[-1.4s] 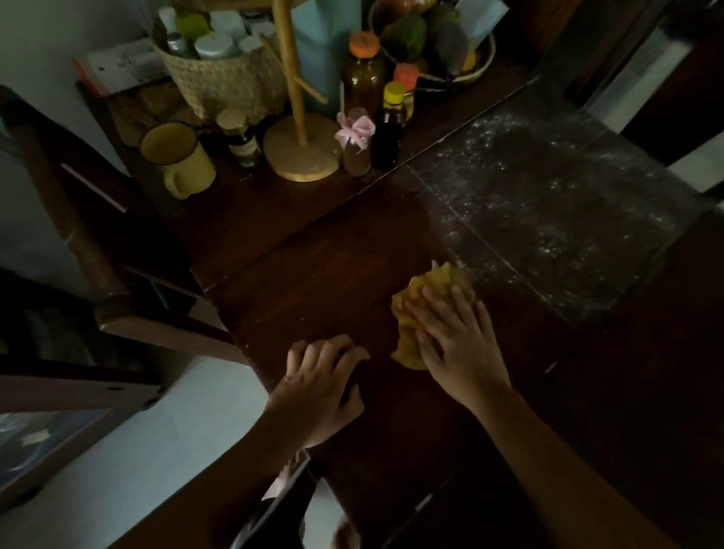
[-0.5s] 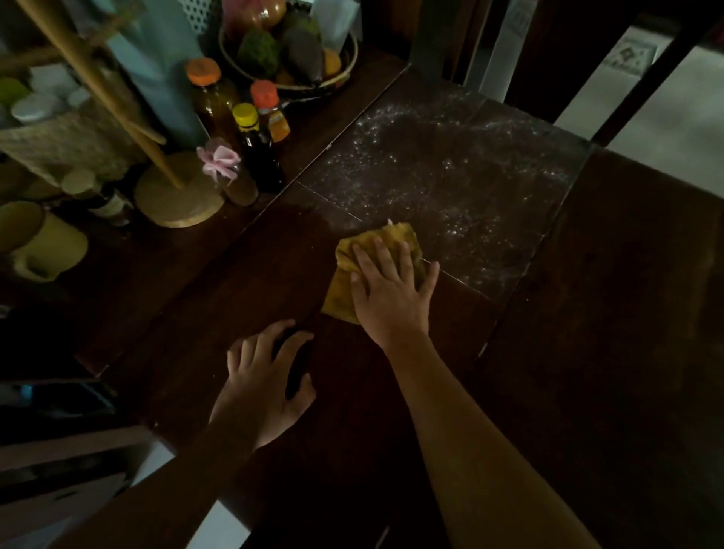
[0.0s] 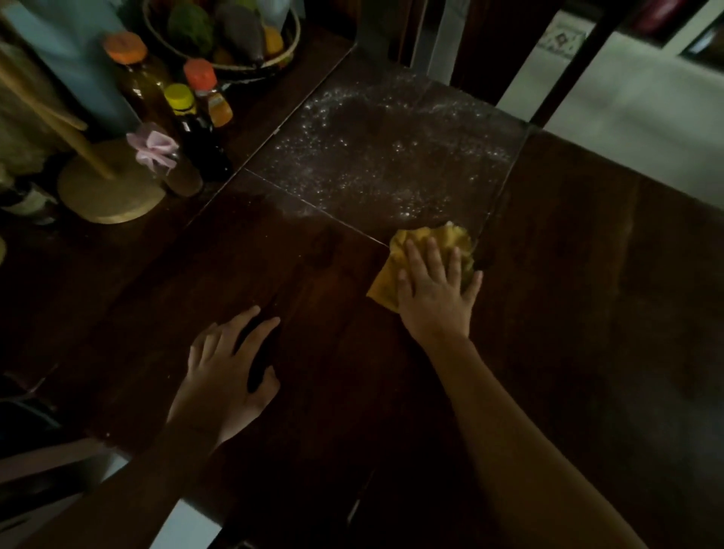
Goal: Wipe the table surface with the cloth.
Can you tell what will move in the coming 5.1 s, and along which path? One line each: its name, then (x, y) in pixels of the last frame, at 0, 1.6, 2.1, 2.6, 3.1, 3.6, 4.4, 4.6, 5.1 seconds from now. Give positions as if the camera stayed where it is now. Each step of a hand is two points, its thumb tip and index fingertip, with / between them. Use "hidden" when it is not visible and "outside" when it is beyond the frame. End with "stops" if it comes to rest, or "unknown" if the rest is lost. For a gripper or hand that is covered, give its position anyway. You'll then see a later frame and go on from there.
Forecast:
yellow cloth: (421, 266) (592, 362) (625, 348) (542, 269) (554, 231) (542, 203) (569, 169) (525, 148) (540, 156)
left hand: (275, 370)/(274, 318) (499, 427)/(443, 355) (565, 399)/(515, 358) (546, 390)/(508, 357) (544, 391)/(497, 358) (532, 375)/(496, 347) (601, 223)/(556, 225) (601, 217)/(552, 222) (606, 215)/(556, 221)
right hand: (403, 271)/(412, 239) (574, 372)/(572, 331) (620, 360)/(606, 320) (540, 282)/(516, 255) (553, 241)/(532, 213) (541, 215)/(518, 189) (578, 183)/(539, 163) (531, 161)/(501, 139) (551, 159)/(514, 155)

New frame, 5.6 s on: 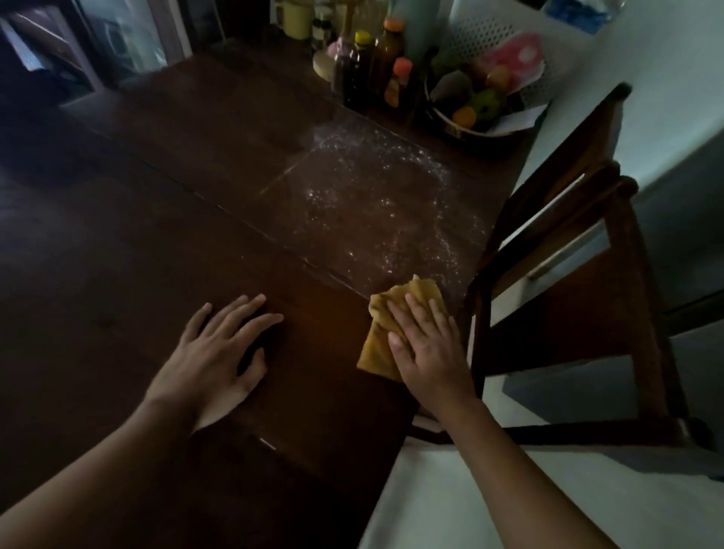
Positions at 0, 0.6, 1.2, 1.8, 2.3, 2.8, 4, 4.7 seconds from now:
yellow cloth: (400, 324) (420, 285) (426, 269) (415, 283) (392, 308) (260, 237) (360, 255) (256, 201)
left hand: (263, 350)/(279, 308) (260, 348)/(275, 310) (260, 351)/(273, 313) (260, 352)/(273, 315) (260, 350)/(273, 312) (257, 348)/(248, 291) (256, 347)/(250, 294) (255, 351)/(252, 305)
right hand: (393, 333)/(390, 299) (409, 287)/(421, 259) (409, 270)/(433, 247) (405, 287)/(418, 257) (374, 318)/(388, 283) (242, 246)/(243, 219) (338, 262)/(348, 231) (241, 204)/(233, 181)

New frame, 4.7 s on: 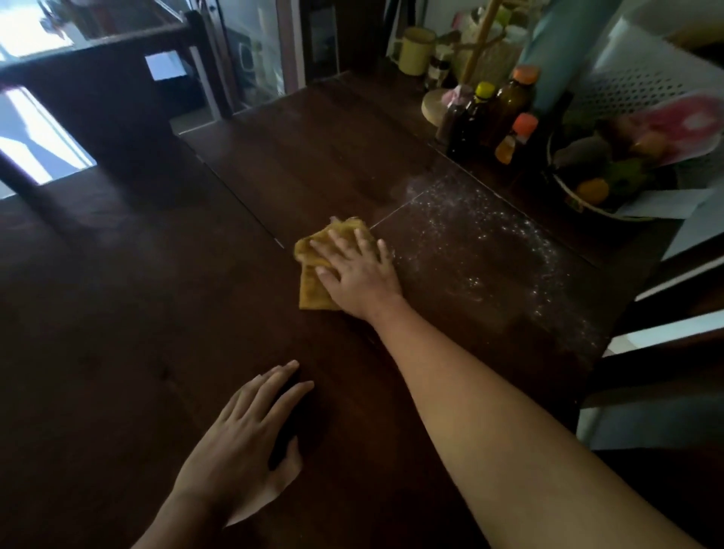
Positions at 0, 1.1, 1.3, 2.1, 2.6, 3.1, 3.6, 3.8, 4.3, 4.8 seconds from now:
yellow cloth: (335, 260) (378, 361) (464, 353) (468, 354) (512, 374) (546, 293) (554, 271) (516, 282) (497, 218) (449, 210)
left hand: (298, 446)/(307, 385) (297, 442)/(310, 382) (304, 445)/(310, 386) (398, 395)/(389, 354) (397, 385)/(385, 355) (438, 353)/(434, 329) (435, 354)/(429, 329) (437, 350)/(430, 329) (433, 355)/(431, 329) (433, 359)/(433, 330)
right hand: (320, 264)/(317, 236) (393, 355)/(404, 346) (481, 346)/(485, 321) (445, 352)/(442, 314) (496, 381)/(516, 352) (523, 286)/(542, 264) (539, 266)/(554, 246) (504, 278)/(499, 250) (489, 208)/(493, 189) (438, 201)/(432, 180)

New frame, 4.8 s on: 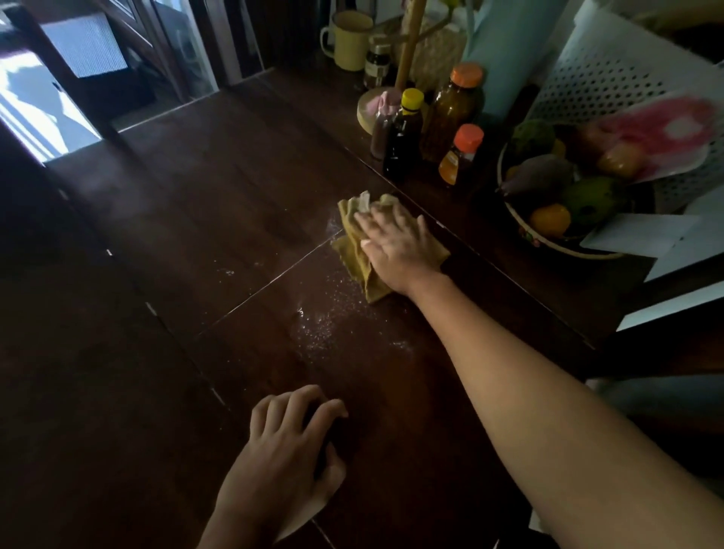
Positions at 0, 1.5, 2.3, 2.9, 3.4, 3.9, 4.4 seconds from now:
yellow cloth: (381, 245) (266, 248) (245, 521) (246, 523) (431, 302) (419, 306) (342, 416)
left hand: (336, 460)/(342, 416) (344, 444)/(338, 389) (121, 464)/(116, 419) (93, 481)/(97, 431) (261, 414)/(250, 363) (260, 413)/(251, 363) (233, 406)/(228, 362)
right hand: (366, 236)/(360, 207) (245, 249)/(228, 224) (245, 547)/(190, 539) outside/(191, 539) (415, 296)/(411, 263) (401, 297)/(392, 261) (338, 433)/(302, 409)

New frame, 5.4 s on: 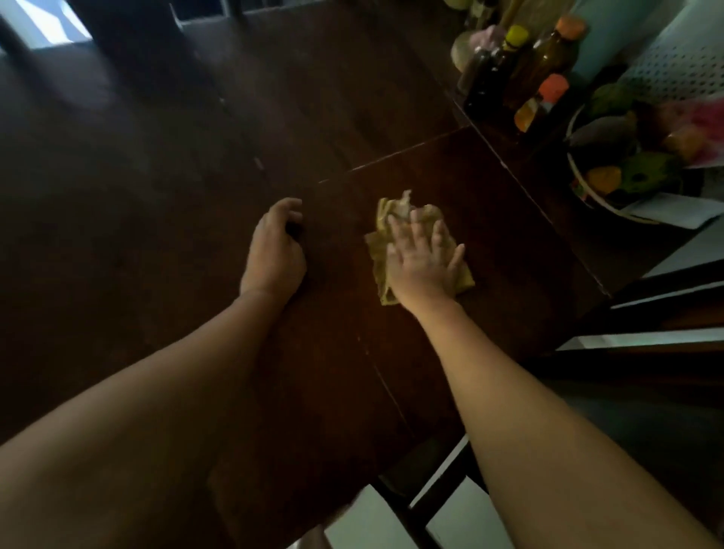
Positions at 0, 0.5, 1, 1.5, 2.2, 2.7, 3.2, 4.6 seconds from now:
yellow cloth: (414, 251) (290, 381) (69, 524) (123, 451) outside outside outside outside
left hand: (290, 239)/(300, 200) outside outside outside outside outside outside outside
right hand: (391, 243)/(393, 213) (281, 388)/(256, 355) outside/(13, 541) (87, 449)/(83, 397) outside outside outside outside/(8, 539)

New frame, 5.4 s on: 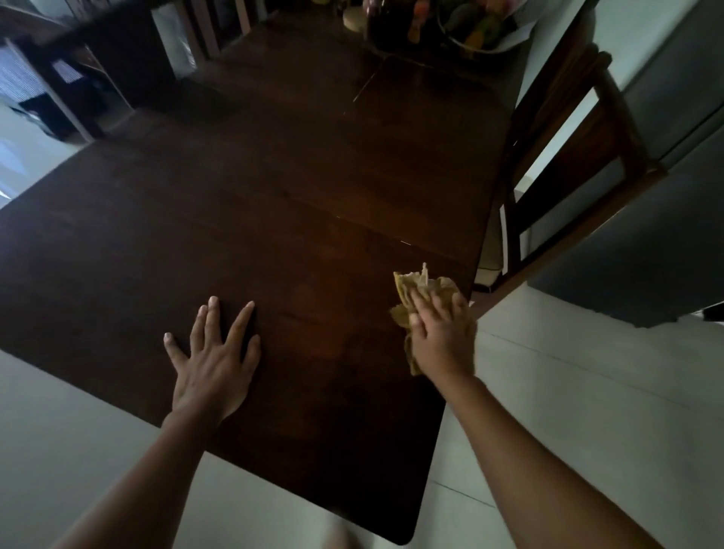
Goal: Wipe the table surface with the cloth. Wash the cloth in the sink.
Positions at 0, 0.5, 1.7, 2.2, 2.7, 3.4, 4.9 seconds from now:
yellow cloth: (428, 311) (431, 378) outside outside outside outside outside
left hand: (257, 336)/(246, 301) (334, 361)/(327, 323) unknown
right hand: (413, 311)/(414, 287) (459, 391)/(435, 384) outside outside unknown

